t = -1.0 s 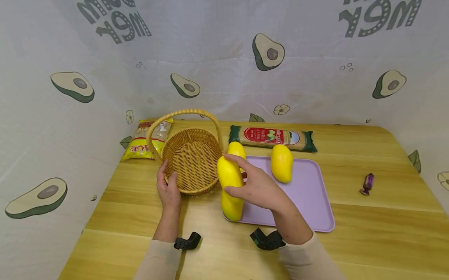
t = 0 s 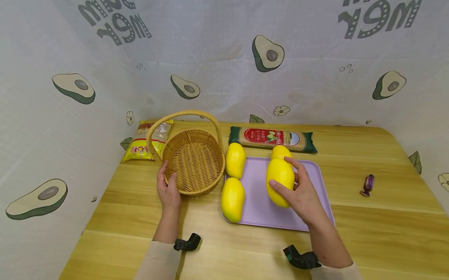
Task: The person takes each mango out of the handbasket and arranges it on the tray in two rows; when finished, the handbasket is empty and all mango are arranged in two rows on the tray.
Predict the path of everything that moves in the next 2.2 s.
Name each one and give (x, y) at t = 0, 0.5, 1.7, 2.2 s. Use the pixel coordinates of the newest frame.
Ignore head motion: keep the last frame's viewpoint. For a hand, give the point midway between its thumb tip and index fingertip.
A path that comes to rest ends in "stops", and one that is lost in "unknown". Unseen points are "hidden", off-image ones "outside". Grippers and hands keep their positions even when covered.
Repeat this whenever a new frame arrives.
yellow mango: (280, 183) (281, 190) (281, 205) (283, 205)
right hand: (287, 169) (288, 177) (291, 194) (293, 193)

